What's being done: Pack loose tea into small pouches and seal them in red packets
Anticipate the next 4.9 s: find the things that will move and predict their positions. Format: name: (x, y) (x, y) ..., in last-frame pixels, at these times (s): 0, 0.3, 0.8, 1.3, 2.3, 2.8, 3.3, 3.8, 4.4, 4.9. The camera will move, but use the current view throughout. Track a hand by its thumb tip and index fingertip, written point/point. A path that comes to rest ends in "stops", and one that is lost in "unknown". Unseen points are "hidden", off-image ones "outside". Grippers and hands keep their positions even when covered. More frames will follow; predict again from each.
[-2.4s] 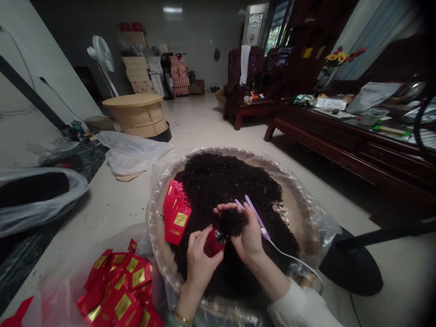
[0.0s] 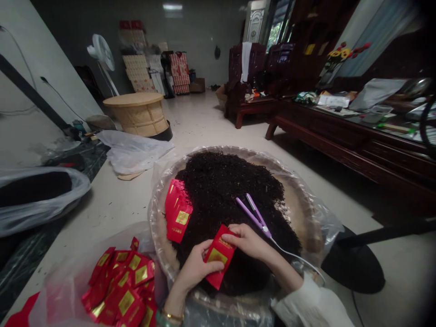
red packet with gold label: (219, 257) (219, 262) (217, 259) (213, 259) (207, 250) (213, 249) (222, 253) (226, 255) (230, 268) (229, 275)
left hand: (227, 266)/(225, 247) (226, 256)/(225, 245) (220, 262)/(216, 241) (213, 264)/(215, 246) (212, 251)/(207, 234) (217, 253)/(206, 230) (228, 268)/(226, 257) (217, 266)/(208, 223) (239, 272)/(235, 259) (243, 259)/(237, 252)
right hand: (219, 237)/(231, 249) (215, 235)/(221, 247) (220, 240)/(225, 263) (214, 263)/(215, 258) (220, 243)/(212, 235) (217, 241)/(215, 249) (219, 246)/(228, 246) (224, 242)/(233, 255) (214, 247)/(225, 247) (215, 238)/(222, 241)

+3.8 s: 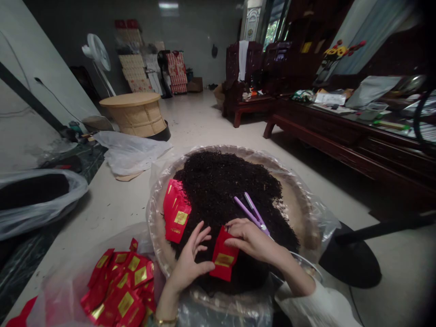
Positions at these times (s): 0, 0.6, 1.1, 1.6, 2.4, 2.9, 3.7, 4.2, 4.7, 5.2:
purple heat sealer: (253, 213) (253, 213) (253, 213) (248, 209) (226, 243) (227, 243) (226, 244) (226, 240) (240, 215) (248, 229)
red packet with gold label: (224, 254) (229, 268) (228, 274) (221, 265) (220, 272) (220, 274) (219, 275) (218, 272) (218, 267) (216, 275)
left hand: (216, 265)/(207, 223) (237, 271)/(234, 258) (241, 258)/(236, 252) (231, 254)/(227, 247) (229, 256)/(226, 244) (217, 239)/(221, 237) (217, 240)/(220, 238) (222, 246)/(219, 233) (215, 238)/(220, 238) (212, 242)/(221, 246)
right hand: (222, 242)/(231, 254) (212, 247)/(224, 246) (214, 237)/(221, 241) (246, 214)/(248, 205) (228, 250)/(224, 249) (226, 250)/(219, 246) (226, 251)/(220, 250) (227, 248)/(220, 240) (230, 230)/(227, 220) (218, 248)/(224, 262)

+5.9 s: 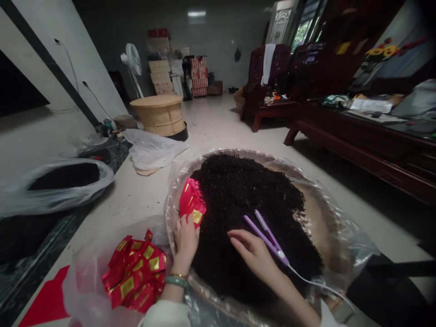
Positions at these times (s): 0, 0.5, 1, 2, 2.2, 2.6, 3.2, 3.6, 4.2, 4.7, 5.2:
red packet with gold label: (196, 216) (197, 219) (220, 232) (232, 243) (232, 244) (231, 232) (229, 251) (233, 255) (232, 273) (231, 256) (229, 256)
red packet with gold label: hidden hidden hidden hidden hidden (203, 216) (211, 222) (211, 222) (210, 221) hidden hidden
left hand: (196, 226)/(196, 216) (189, 224)/(193, 221) (223, 236)/(213, 230) (226, 247)/(217, 253) (229, 248)/(220, 251) (190, 224)/(188, 215) (219, 242)/(219, 244) (219, 245)/(226, 242) (213, 232)/(207, 217) (211, 232)/(206, 214) (217, 264)/(227, 242)
right hand: (232, 238)/(227, 235) (233, 243)/(226, 243) (236, 239)/(231, 227) (246, 228)/(244, 226) (246, 228)/(248, 234) (251, 229)/(246, 227) (233, 261)/(225, 254) (242, 268)/(229, 256) (243, 277)/(222, 273) (239, 254)/(223, 250) (234, 248)/(216, 256)

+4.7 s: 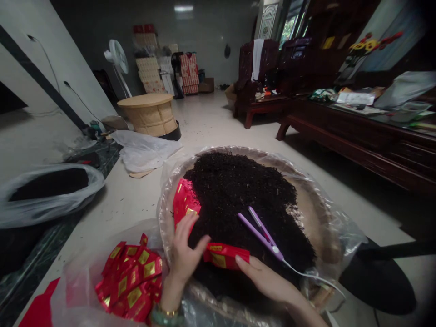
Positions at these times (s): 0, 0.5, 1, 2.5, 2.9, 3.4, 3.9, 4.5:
red packet with gold label: (225, 257) (224, 256) (194, 242) (212, 241) (217, 241) (215, 241) (213, 242) (217, 243)
left hand: (205, 233)/(199, 216) (212, 264)/(222, 242) (196, 245)/(189, 230) (212, 246)/(208, 226) (215, 247)/(212, 226) (215, 247)/(210, 227) (216, 243)/(210, 226) (222, 246)/(211, 224)
right hand: (233, 254)/(218, 250) (227, 249)/(211, 257) (200, 239)/(201, 215) (242, 203)/(236, 210) (251, 200)/(236, 207) (245, 209)/(217, 208) (241, 211)/(227, 210) (224, 238)/(217, 238)

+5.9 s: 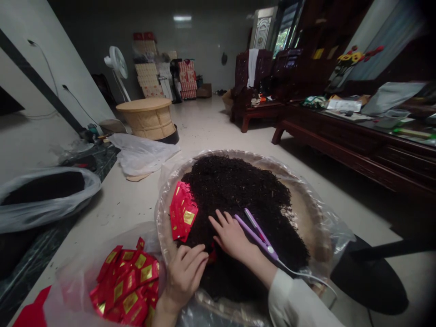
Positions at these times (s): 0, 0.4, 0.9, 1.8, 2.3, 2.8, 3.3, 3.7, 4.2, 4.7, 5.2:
purple heat sealer: (258, 234) (258, 234) (258, 234) (258, 234) (258, 234) (258, 234) (246, 223) (238, 239) (233, 243) (233, 245) (233, 247)
red packet with gold label: (211, 256) (206, 255) (200, 259) (219, 263) (223, 272) (224, 274) (222, 264) (224, 267) (226, 274) (225, 278) (224, 277)
left hand: (201, 257)/(210, 254) (198, 248)/(207, 248) (204, 256)/(211, 243) (225, 275)/(223, 264) (230, 295)/(226, 277) (226, 263)/(230, 269) (231, 260)/(228, 252) (235, 264)/(231, 252) (228, 250)/(232, 247) (231, 253)/(233, 257) (225, 246)/(227, 242)
right hand: (218, 237)/(210, 219) (230, 240)/(223, 242) (211, 248)/(198, 250) (222, 244)/(221, 231) (221, 238)/(237, 252) (220, 243)/(234, 254) (245, 227)/(247, 212) (236, 254)/(229, 234) (229, 250)/(224, 247) (231, 255)/(225, 248) (228, 256)/(223, 253)

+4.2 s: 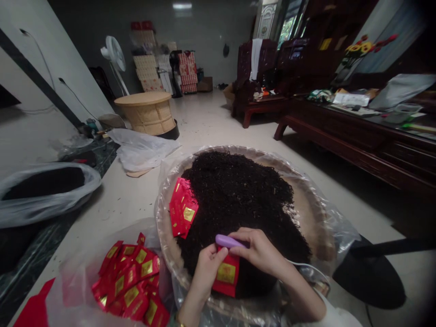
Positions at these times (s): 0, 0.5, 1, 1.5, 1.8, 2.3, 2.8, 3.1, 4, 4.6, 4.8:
purple heat sealer: (234, 243) (234, 245) (233, 247) (233, 247) (233, 247) (241, 232) (261, 235) stops
red packet with gold label: hidden hidden hidden hidden hidden hidden hidden (187, 215) (187, 217) (220, 248) (224, 253)
left hand: (229, 248)/(232, 244) (231, 251)/(233, 255) (225, 244)/(227, 240) (224, 244)/(226, 240) (224, 244)/(225, 240) (229, 250)/(225, 240) (228, 245)/(227, 244) (225, 245)/(230, 251) (177, 222)/(174, 211) (220, 249)/(223, 240) (223, 253)/(226, 245)
right hand: (229, 248)/(224, 245) (231, 253)/(224, 245) (228, 254)/(223, 250) (228, 254)/(223, 250) (228, 254)/(222, 249) (236, 239)/(233, 224) (227, 242)/(231, 255) (226, 252)/(233, 264) (218, 255)/(211, 249) (230, 236)/(224, 219) (232, 234)/(229, 233)

